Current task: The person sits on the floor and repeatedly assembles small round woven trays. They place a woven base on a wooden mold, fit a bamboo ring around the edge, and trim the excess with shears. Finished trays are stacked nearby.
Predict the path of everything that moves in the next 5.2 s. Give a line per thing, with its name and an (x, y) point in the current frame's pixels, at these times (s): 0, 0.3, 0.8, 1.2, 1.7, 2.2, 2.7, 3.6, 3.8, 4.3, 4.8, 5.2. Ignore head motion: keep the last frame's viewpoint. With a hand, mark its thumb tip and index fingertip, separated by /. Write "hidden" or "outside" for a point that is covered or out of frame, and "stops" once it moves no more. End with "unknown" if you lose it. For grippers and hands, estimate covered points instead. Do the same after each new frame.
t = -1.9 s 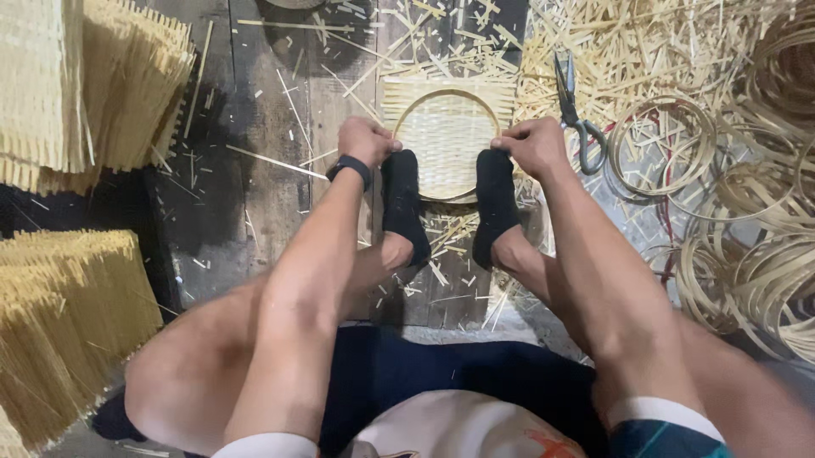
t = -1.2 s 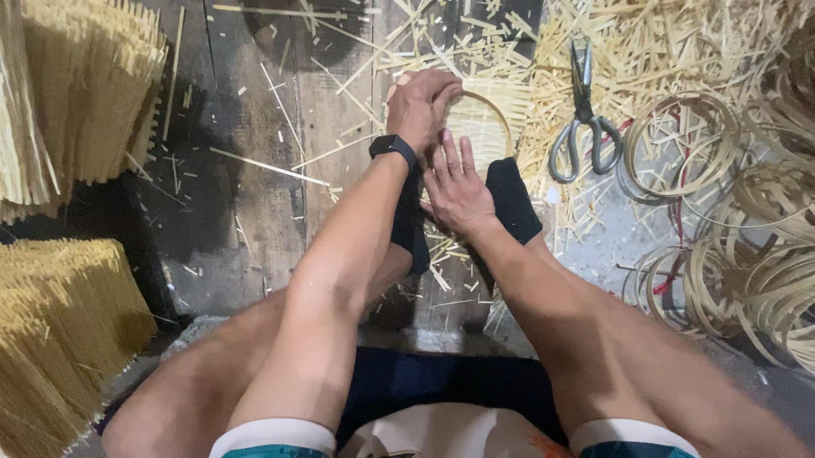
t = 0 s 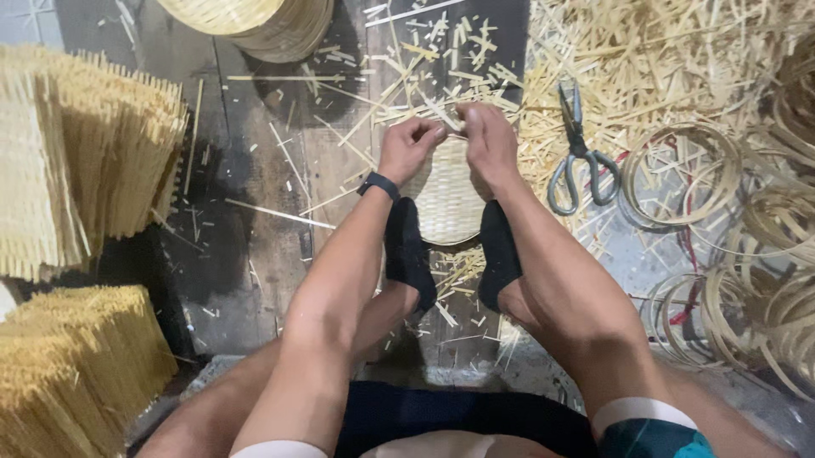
woven bamboo tray base: (448, 188) (446, 195) (452, 165) (446, 189) (454, 199) (460, 194) (463, 200) (465, 191) (467, 189) (462, 197) (460, 200) (460, 205)
bamboo ring: (448, 186) (448, 189) (450, 176) (446, 187) (454, 201) (461, 195) (464, 205) (464, 194) (466, 191) (461, 199) (458, 204) (459, 208)
metal shears: (577, 150) (577, 150) (577, 150) (577, 150) (577, 150) (577, 150) (568, 156) (544, 190) (529, 177) (522, 177) (528, 197) (524, 188)
left hand: (441, 131)/(439, 127) (402, 162)/(398, 167) (398, 155)/(399, 163) (416, 171)/(401, 148) (424, 244)/(441, 238) (353, 202)/(350, 189) (466, 246)/(475, 183) (486, 229)/(472, 171) (479, 231)/(473, 170) (464, 242)/(480, 180) (489, 227)/(461, 173) (476, 242)/(475, 182)
right hand: (465, 114)/(452, 118) (423, 135)/(442, 137) (409, 238)/(408, 189) (485, 210)/(481, 177) (524, 250)/(531, 215) (436, 231)/(435, 185) (555, 196)/(586, 173) (550, 211)/(574, 198) (534, 203)/(566, 188) (544, 196)/(565, 184) (539, 217)/(561, 215) (547, 204)/(562, 195)

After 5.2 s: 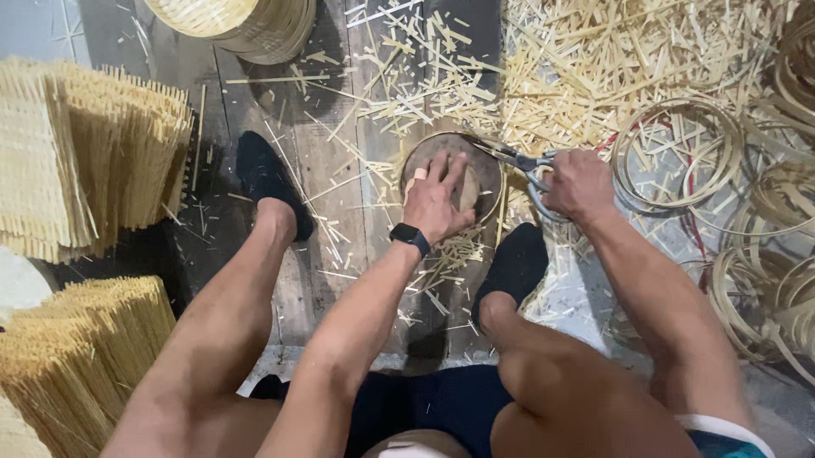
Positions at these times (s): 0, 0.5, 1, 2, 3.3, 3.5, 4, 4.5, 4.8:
bamboo ring: (450, 182) (448, 182) (443, 184) (441, 186) (437, 189) (448, 189) (461, 200) stops
round wooden mold: (452, 182) (448, 184) (444, 185) (442, 186) (438, 189) (451, 189) (461, 202) stops
metal shears: (523, 163) (522, 158) (516, 159) (518, 163) (515, 153) (578, 124) (570, 126) stops
left hand: (469, 215)/(463, 155) (465, 218)/(453, 155) (458, 220)/(453, 155) (462, 212)/(429, 153) (442, 234)/(468, 175) (470, 206)/(442, 160) (443, 162)/(439, 154) (419, 188)/(414, 191) (422, 204)/(418, 206)
right hand: (547, 177)/(563, 168) (545, 175)/(559, 170) (542, 171)/(559, 163) (530, 180)/(555, 166) (534, 168)/(547, 165) (554, 166)/(583, 156) (501, 181)/(507, 177) (506, 201)/(509, 200) (508, 206)/(511, 206)

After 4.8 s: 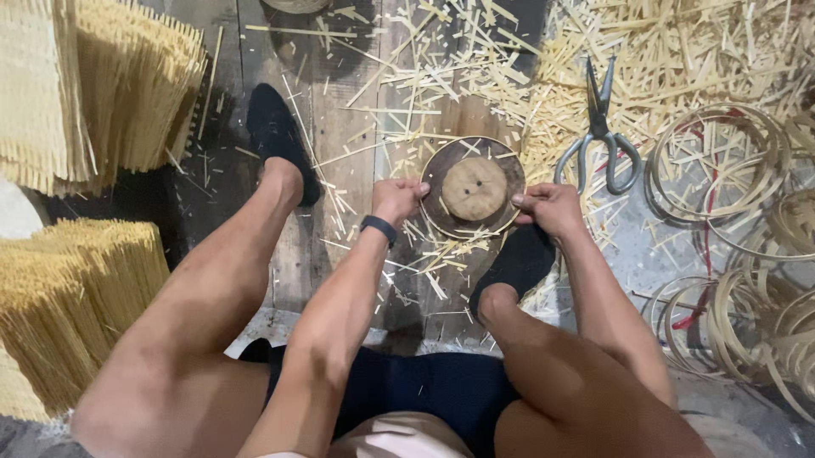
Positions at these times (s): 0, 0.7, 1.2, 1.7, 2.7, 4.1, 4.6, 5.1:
woven bamboo tray base: hidden hidden (478, 163) (449, 144) outside outside stops
bamboo ring: (472, 187) (470, 167) (478, 163) (449, 144) outside outside stops
round wooden mold: (474, 187) (471, 165) (487, 176) (560, 189) (555, 170) (428, 131) (428, 131) hidden
square woven bamboo mat: (36, 84) (36, 84) (36, 84) (36, 84) (36, 84) (8, 72) outside (461, 131)
left hand: (427, 186)/(422, 187) (442, 201)/(442, 205) (466, 170)/(463, 147) (401, 168)/(407, 165) outside (63, 117)/(18, 102) outside (408, 158)/(388, 132)
right hand: (516, 197)/(518, 197) (503, 198)/(506, 204) (489, 181)/(501, 169) (599, 188)/(573, 161) (596, 170)/(574, 154) (490, 196)/(480, 195) (508, 177)/(491, 180) (509, 150)/(520, 141)

